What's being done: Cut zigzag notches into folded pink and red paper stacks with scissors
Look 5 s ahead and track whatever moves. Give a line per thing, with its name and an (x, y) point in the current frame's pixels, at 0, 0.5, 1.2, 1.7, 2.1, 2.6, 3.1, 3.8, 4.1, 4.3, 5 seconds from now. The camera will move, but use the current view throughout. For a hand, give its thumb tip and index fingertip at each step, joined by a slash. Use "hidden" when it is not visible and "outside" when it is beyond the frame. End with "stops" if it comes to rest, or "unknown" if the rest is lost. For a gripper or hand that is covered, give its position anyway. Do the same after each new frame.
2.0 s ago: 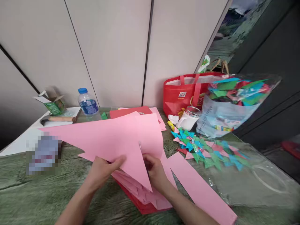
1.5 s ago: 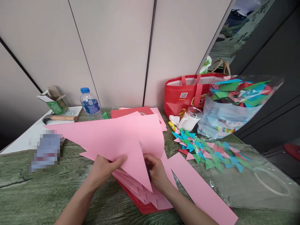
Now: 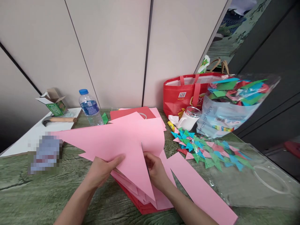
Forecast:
black-handled scissors: (144, 156) (144, 157) (147, 164) (146, 154) (146, 153) (146, 152) (146, 152) (147, 152) (148, 152) (148, 152) (149, 156)
folded pink paper triangle: (120, 147) (120, 147) (120, 145) (122, 149) (124, 151) (124, 151) (124, 151) (126, 152) stops
right hand: (137, 169)/(136, 159) (135, 168)/(135, 161) (137, 167)/(136, 162) (137, 167)/(136, 159) (139, 167)/(137, 155) (139, 168)/(137, 156) (140, 167)/(138, 158) (138, 166)/(137, 155) (139, 164)/(138, 153) (139, 164)/(139, 154) (142, 163)/(139, 156)

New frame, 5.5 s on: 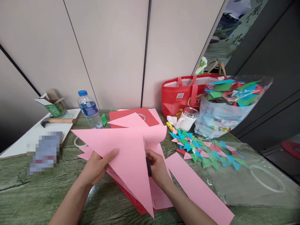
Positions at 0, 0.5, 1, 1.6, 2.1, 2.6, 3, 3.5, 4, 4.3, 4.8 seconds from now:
black-handled scissors: (147, 159) (149, 158) (149, 158) (150, 158) (150, 156) (151, 155) (152, 154) (152, 156) (166, 138) (158, 135) (157, 137)
folded pink paper triangle: (126, 153) (128, 158) (128, 159) (129, 159) (130, 160) (130, 160) (131, 162) (131, 162) (113, 150) (118, 163) (119, 163)
pink paper strip: hidden hidden hidden hidden hidden hidden (159, 143) (158, 143) (152, 146) (151, 144) (160, 152)
left hand: (118, 149)/(119, 144) (122, 153)/(122, 149) (121, 153)/(121, 148) (122, 155)/(123, 149) (122, 155)/(124, 148) (123, 155)/(125, 150) (124, 157)/(125, 149) (124, 156)/(125, 148) (109, 154)/(109, 148) (114, 164)/(115, 159) (115, 165)/(115, 161)
right hand: (141, 163)/(138, 157) (142, 162)/(140, 152) (143, 161)/(140, 153) (143, 161)/(141, 150) (143, 160)/(141, 151) (144, 162)/(142, 152) (145, 160)/(143, 150) (145, 159)/(144, 153) (161, 140)/(162, 137) (158, 136)/(161, 133) unknown

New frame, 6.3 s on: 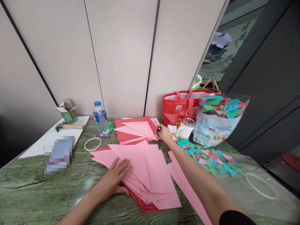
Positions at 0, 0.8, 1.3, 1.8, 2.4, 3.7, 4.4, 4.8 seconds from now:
black-handled scissors: (158, 130) (158, 183) (183, 187) (176, 181) (185, 148) (135, 194) (153, 162) (152, 159)
blue and green paper star ring: (185, 147) (185, 147) (185, 147) (185, 147) (183, 145) outside stops
left hand: (127, 198)/(133, 168) (130, 185)/(133, 166) (127, 177)/(134, 166) (130, 178)/(135, 171) (129, 178)/(135, 172) (118, 143)/(120, 135) (130, 158)/(130, 148) (133, 160)/(136, 154)
right hand: (155, 129)/(156, 127) (160, 184)/(157, 175) (193, 192)/(185, 185) (181, 189)/(175, 182) (183, 150)/(183, 146) (122, 194)/(126, 190) (148, 162)/(152, 157) (150, 164)/(150, 159)

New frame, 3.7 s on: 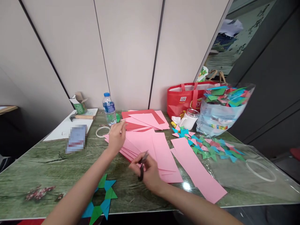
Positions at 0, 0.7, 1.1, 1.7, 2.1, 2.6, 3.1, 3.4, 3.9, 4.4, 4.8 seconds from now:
black-handled scissors: (142, 165) (158, 144) (156, 143) (162, 144) (168, 142) (172, 133) (174, 132) (166, 141) (164, 138) (164, 138) (155, 146)
folded pink paper sheet: (142, 142) (142, 142) (142, 142) (146, 141) (152, 132) (144, 117) (139, 113) (134, 105) (140, 109) (138, 109) (127, 100)
left hand: (126, 127)/(128, 120) (136, 140)/(137, 133) (139, 143)/(141, 138) (141, 136)/(135, 148) (149, 137)/(148, 132) (143, 128)/(143, 127) (148, 129)/(147, 131) (145, 120)/(143, 125) (153, 127)/(154, 130) (156, 130)/(154, 128) (147, 122)/(145, 121)
right hand: (132, 165)/(135, 162) (153, 145)/(157, 141) (154, 147)/(155, 143) (155, 145)/(160, 142) (160, 143)/(165, 139) (166, 132)/(171, 132) (168, 130)/(171, 128) (158, 141)/(160, 134) (155, 134)/(160, 136) (157, 134)/(160, 134) (148, 151)/(148, 142)

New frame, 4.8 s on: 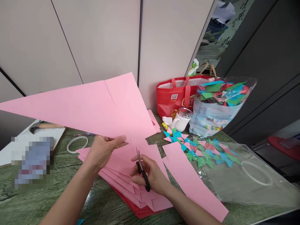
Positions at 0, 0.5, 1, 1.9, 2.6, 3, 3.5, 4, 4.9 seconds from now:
folded pink paper sheet: (97, 109) (100, 112) (111, 116) (114, 117) (113, 116) (113, 117) (113, 116) (113, 116) (119, 124)
left hand: (128, 138)/(127, 136) (130, 139)/(127, 133) (135, 144)/(133, 138) (136, 145)/(135, 139) (136, 145)/(135, 140) (136, 145)/(135, 138) (136, 145)/(135, 140) (136, 145)/(135, 140) (133, 140)/(131, 132)
right hand: (132, 181)/(133, 163) (131, 180)/(130, 168) (133, 175)/(131, 165) (133, 175)/(133, 164) (133, 176)/(132, 164) (133, 175)/(133, 164) (133, 174)/(133, 167) (132, 172)/(134, 167) (131, 175)/(134, 167)

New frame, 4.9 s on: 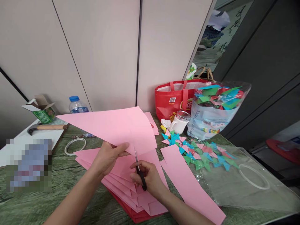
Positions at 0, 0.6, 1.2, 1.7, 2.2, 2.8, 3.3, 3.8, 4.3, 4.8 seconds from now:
folded pink paper sheet: (117, 127) (128, 137) (128, 139) (128, 139) (129, 141) (130, 141) (130, 140) (121, 126) (119, 120) (122, 124)
left hand: (130, 143)/(129, 135) (134, 145)/(135, 142) (135, 146)/(134, 144) (135, 147)/(133, 151) (135, 148)/(135, 151) (137, 150)/(137, 149) (137, 149)/(138, 151) (133, 144)/(132, 139) (132, 146)/(130, 149) (132, 145)/(131, 141)
right hand: (129, 177)/(131, 169) (130, 176)/(132, 166) (131, 174)/(133, 168) (131, 174)/(133, 170) (131, 178)/(137, 168) (131, 176)/(136, 166) (132, 173)/(137, 167) (131, 181)/(135, 167) (133, 173)/(137, 165) (133, 170)/(136, 163)

